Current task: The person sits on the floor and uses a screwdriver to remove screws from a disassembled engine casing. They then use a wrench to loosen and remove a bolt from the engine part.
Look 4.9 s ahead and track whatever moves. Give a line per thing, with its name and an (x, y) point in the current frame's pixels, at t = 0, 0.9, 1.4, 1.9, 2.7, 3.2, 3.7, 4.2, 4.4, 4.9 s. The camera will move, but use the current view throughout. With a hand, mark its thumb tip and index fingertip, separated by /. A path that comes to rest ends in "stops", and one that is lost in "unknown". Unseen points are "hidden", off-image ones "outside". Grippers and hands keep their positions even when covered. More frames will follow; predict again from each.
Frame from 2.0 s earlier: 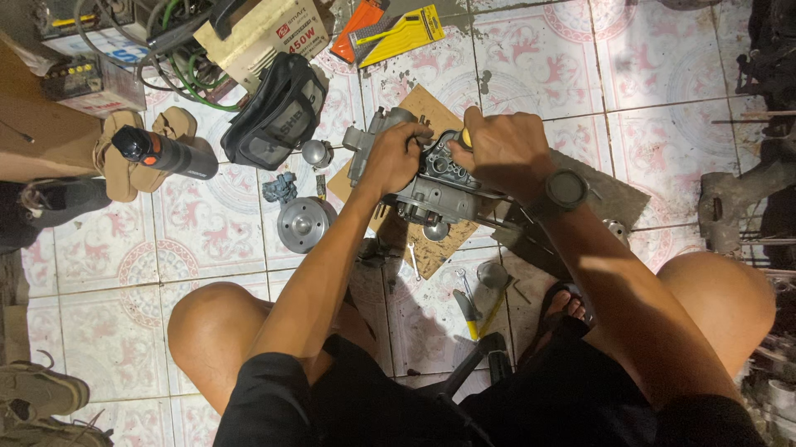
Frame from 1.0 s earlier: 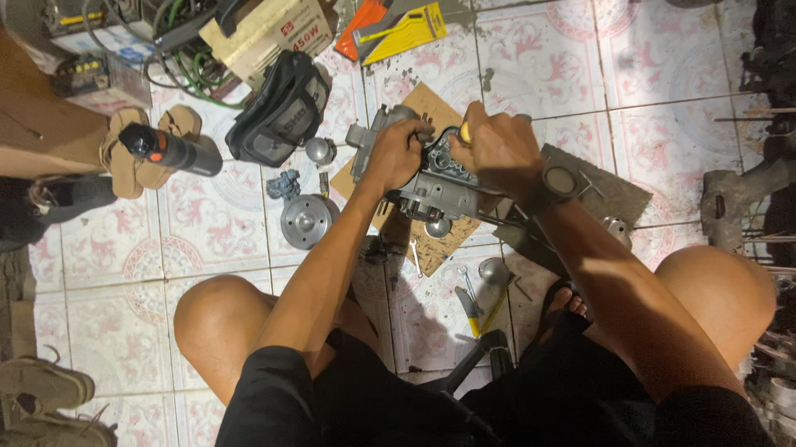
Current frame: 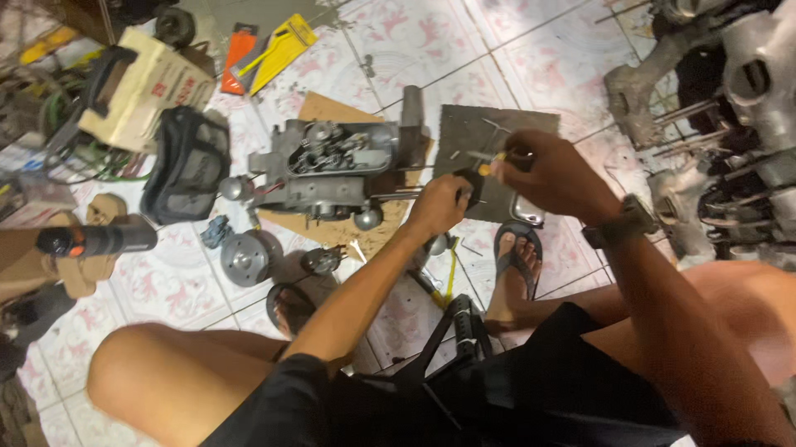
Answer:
yellow and black screwdriver: (507, 159) (519, 135) (505, 100) (360, 168) (302, 137) (317, 133) (322, 136) (331, 142) (330, 147) (320, 148)
long metal screw: hidden hidden (475, 185) (320, 191) (276, 148) (294, 136) (302, 144) hidden hidden hidden
left hand: (466, 196)/(470, 187) (467, 206)/(468, 203) (467, 198)/(464, 184) (328, 202)/(323, 181) (283, 149)/(279, 136) (290, 144)/(292, 129) (302, 148)/(308, 138) stops
right hand: (497, 169)/(502, 152) (505, 153)/(517, 130) (506, 107)/(494, 93) (342, 197)/(338, 175) (287, 156)/(273, 131) (307, 149)/(290, 116) (308, 148)/(297, 122) (321, 152)/(318, 143) (321, 155)/(316, 142) (321, 159)/(331, 150)

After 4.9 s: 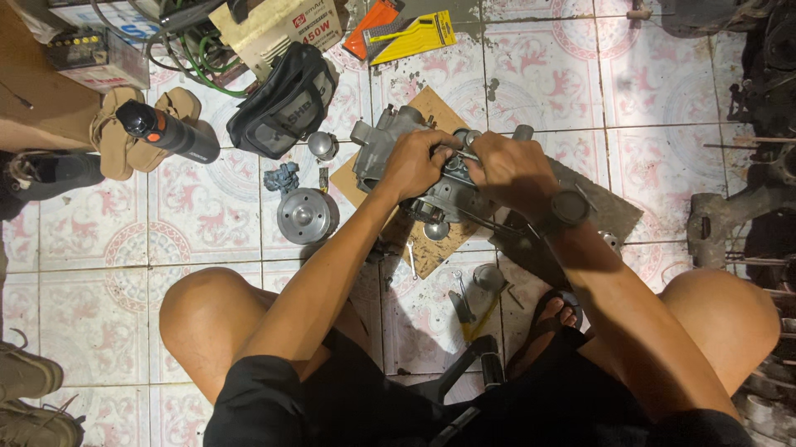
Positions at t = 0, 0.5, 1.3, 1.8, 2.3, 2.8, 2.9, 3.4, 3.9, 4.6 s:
yellow and black screwdriver: (474, 158) (499, 156) (511, 159) (503, 153) (499, 145) (496, 134) (501, 133) (501, 136) stops
left hand: (449, 150)/(460, 145) (469, 174)/(473, 150) (469, 166)/(474, 157) (468, 166)/(476, 157) (472, 165)/(477, 156) (475, 161)/(482, 147) (476, 158)/(480, 151) (482, 163)/(483, 152) stops
right hand: (471, 167)/(483, 164) (483, 169)/(489, 153) (505, 170)/(500, 152) (500, 171)/(495, 146) (496, 162)/(487, 130) (478, 148)/(500, 132) (480, 150)/(494, 109) (486, 143)/(508, 127) stops

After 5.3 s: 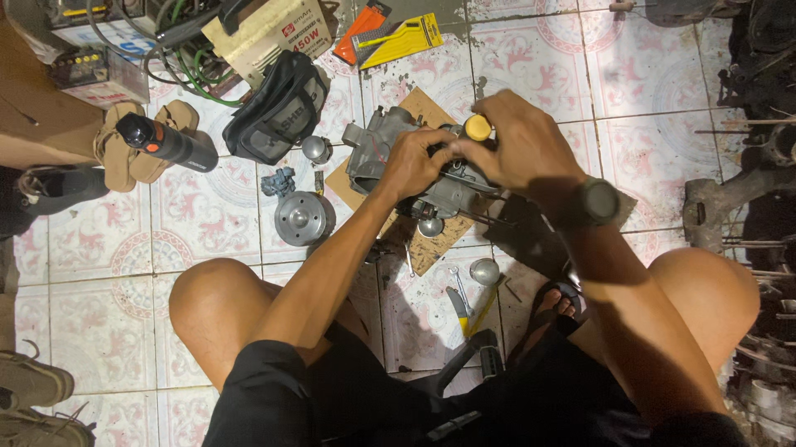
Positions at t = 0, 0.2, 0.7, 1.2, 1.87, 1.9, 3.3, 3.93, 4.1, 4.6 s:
right hand: (463, 143)/(474, 115) (474, 148)/(463, 122) (470, 144)/(466, 118) (472, 143)/(471, 117) (453, 140)/(469, 109) (452, 145)/(459, 102) (470, 155)/(466, 125) (461, 133)/(499, 116) (451, 152)/(467, 101) (467, 150)/(463, 115)

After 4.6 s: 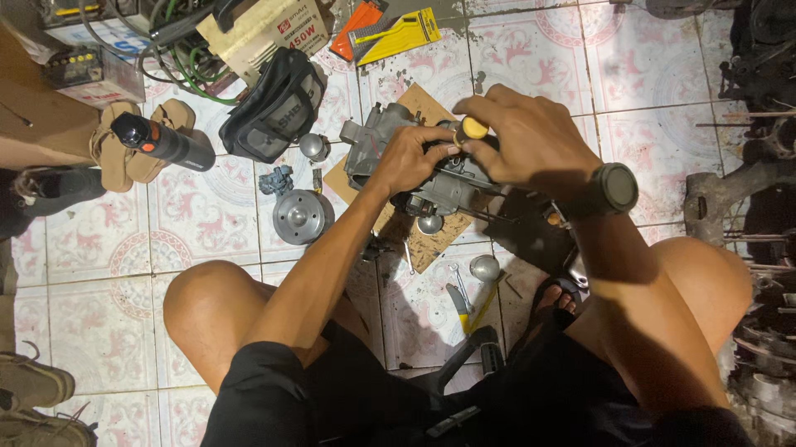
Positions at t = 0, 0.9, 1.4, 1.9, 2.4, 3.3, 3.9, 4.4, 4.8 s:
right hand: (466, 147)/(462, 111) (466, 146)/(458, 103) (470, 148)/(460, 109) (472, 143)/(465, 113) (471, 146)/(469, 112) (457, 144)/(487, 123) (459, 146)/(466, 101) (465, 145)/(466, 115) (455, 145)/(459, 113)

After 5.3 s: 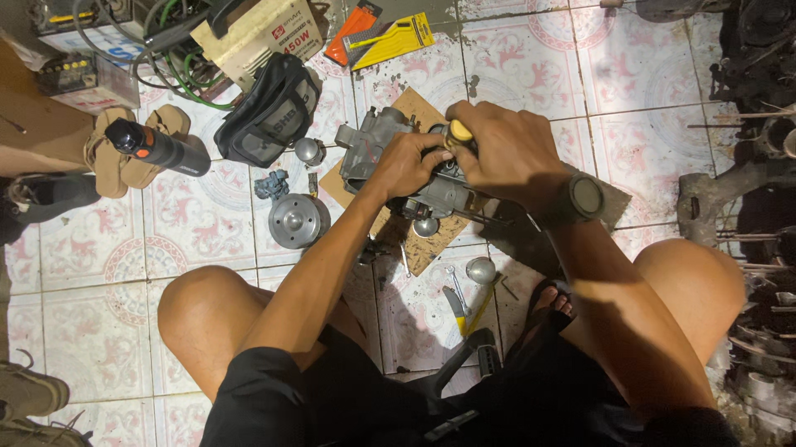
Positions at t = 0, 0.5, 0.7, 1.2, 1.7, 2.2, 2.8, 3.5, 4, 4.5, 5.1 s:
right hand: (455, 156)/(460, 133) (454, 156)/(462, 134) (442, 141)/(485, 130) (441, 143)/(478, 129) (442, 126)/(489, 121) (454, 145)/(481, 125) (440, 139)/(481, 129) (448, 151)/(471, 131) (433, 141)/(481, 135) (434, 137)/(471, 122) (428, 140)/(479, 119)

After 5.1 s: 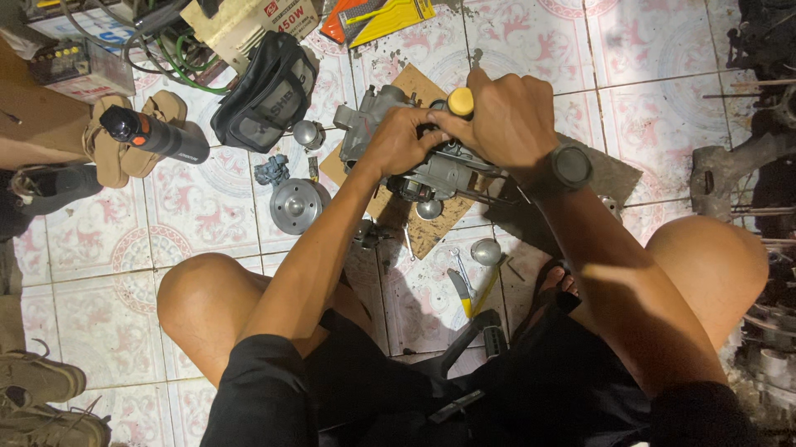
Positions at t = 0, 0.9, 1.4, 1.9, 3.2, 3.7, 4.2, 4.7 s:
yellow and black screwdriver: (460, 103) (459, 105) (540, 117) (576, 197) (576, 196) (591, 178) (594, 169) (512, 201)
left hand: (449, 136)/(458, 125) (449, 131)/(445, 135) (492, 133)/(496, 122) (569, 209)/(567, 172) (556, 142)/(548, 137) (550, 143)/(553, 136) (546, 152)/(547, 140) (472, 178)/(481, 156)
right hand: (430, 116)/(483, 91) (440, 118)/(475, 101) (519, 132)/(527, 111) (567, 221)/(564, 210) (575, 186)/(570, 190) (585, 170)/(590, 166) (579, 162)/(591, 149) (481, 207)/(497, 178)

